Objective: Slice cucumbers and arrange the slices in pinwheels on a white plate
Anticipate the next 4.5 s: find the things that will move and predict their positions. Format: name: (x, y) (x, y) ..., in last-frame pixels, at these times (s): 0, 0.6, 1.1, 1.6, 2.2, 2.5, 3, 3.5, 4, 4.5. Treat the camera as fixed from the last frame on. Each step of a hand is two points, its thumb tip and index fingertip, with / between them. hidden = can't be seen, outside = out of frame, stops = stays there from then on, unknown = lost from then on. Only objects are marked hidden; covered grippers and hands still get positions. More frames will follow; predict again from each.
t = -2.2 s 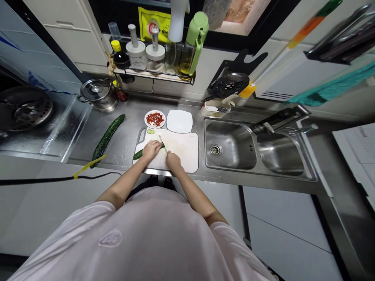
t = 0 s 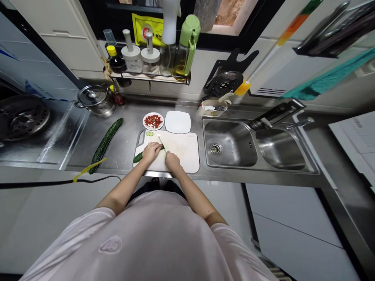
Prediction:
steel kitchen knife with black handle: (165, 149) (166, 151) (166, 152) (169, 158) (171, 158) (176, 152) (178, 153) (178, 156) (182, 158) (182, 158)
thin cucumber slice: hidden hidden hidden hidden hidden hidden (171, 145) (167, 147) (159, 140) (153, 134)
left hand: (160, 147)/(162, 146) (160, 147)/(163, 146) (160, 147)/(162, 146) (160, 147)/(162, 146) (160, 147)/(162, 145) (160, 147)/(161, 145) (155, 143)/(157, 140) (168, 148)/(169, 144) (158, 140)/(157, 139) (152, 135)/(152, 133)
right hand: (169, 158)/(167, 156) (170, 160)/(168, 159) (170, 160)/(168, 159) (174, 166)/(172, 165) (176, 166)/(175, 166) (182, 161)/(181, 160) (183, 160)/(184, 152) (181, 161)/(181, 152) (186, 164)/(187, 157) (187, 164)/(187, 158)

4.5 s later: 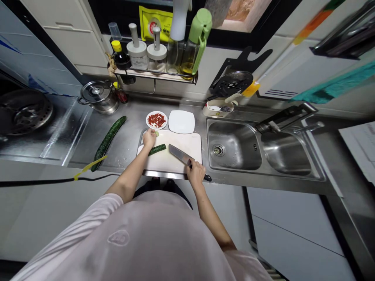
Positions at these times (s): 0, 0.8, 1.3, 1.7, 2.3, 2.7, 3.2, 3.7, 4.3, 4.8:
steel kitchen knife with black handle: (185, 159) (185, 159) (184, 159) (184, 158) (184, 148) (179, 151) (173, 153) (170, 152) (170, 152) (172, 157)
left hand: (155, 135)/(155, 132) (156, 134)/(155, 133) (156, 135)/(155, 133) (156, 138)/(155, 135) (161, 146)/(161, 145) (162, 147)/(163, 145) (164, 147)/(165, 146) stops
right hand: (189, 166)/(190, 160) (189, 166)/(189, 160) (188, 166)/(189, 160) (188, 164)/(189, 160) (185, 157)/(184, 157) (179, 157)/(179, 159) (177, 161)/(176, 162) (175, 161)/(174, 162) (174, 162)/(173, 161) (177, 167)/(175, 166)

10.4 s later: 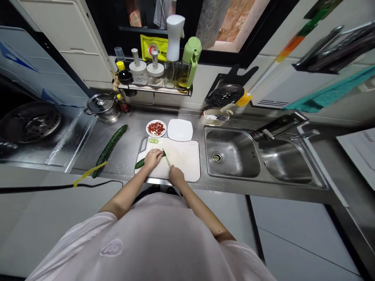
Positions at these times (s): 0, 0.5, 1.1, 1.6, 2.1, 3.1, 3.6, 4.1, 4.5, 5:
steel kitchen knife with black handle: (168, 162) (166, 156) (168, 163) (169, 164) (170, 166) (169, 161) (172, 158) (177, 159) (178, 160) (180, 164)
left hand: (162, 154)/(164, 154) (162, 154)/(164, 154) (162, 154)/(164, 154) (162, 154)/(164, 154) (162, 154)/(164, 153) (162, 154)/(164, 153) (161, 151)/(162, 149) (162, 146)/(164, 143) (166, 153)/(165, 151) (162, 149)/(162, 148)
right hand: (173, 171)/(172, 170) (170, 166)/(168, 164) (173, 171)/(171, 171) (175, 174)/(172, 173) (175, 175)/(173, 175) (173, 170)/(172, 170) (179, 165)/(177, 164) (184, 163)/(181, 156) (184, 163)/(182, 156) (186, 168)/(185, 161)

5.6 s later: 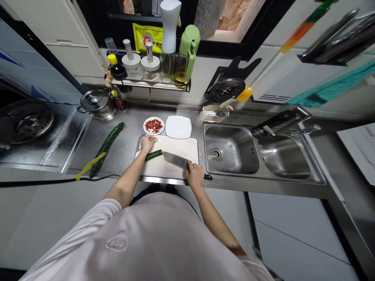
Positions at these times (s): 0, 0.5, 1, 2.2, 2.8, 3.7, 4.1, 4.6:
steel kitchen knife with black handle: (182, 162) (183, 163) (183, 163) (182, 162) (179, 158) (168, 157) stops
left hand: (155, 140)/(154, 139) (152, 138)/(155, 137) (155, 140)/(155, 138) (153, 144)/(153, 142) (155, 150)/(156, 148) (159, 153)/(161, 151) stops
right hand: (188, 169)/(188, 162) (189, 170)/(189, 163) (189, 170)/(188, 164) (189, 170)/(188, 164) (184, 164)/(183, 161) (172, 164)/(171, 165) (170, 166)/(170, 166) (170, 168)/(170, 167)

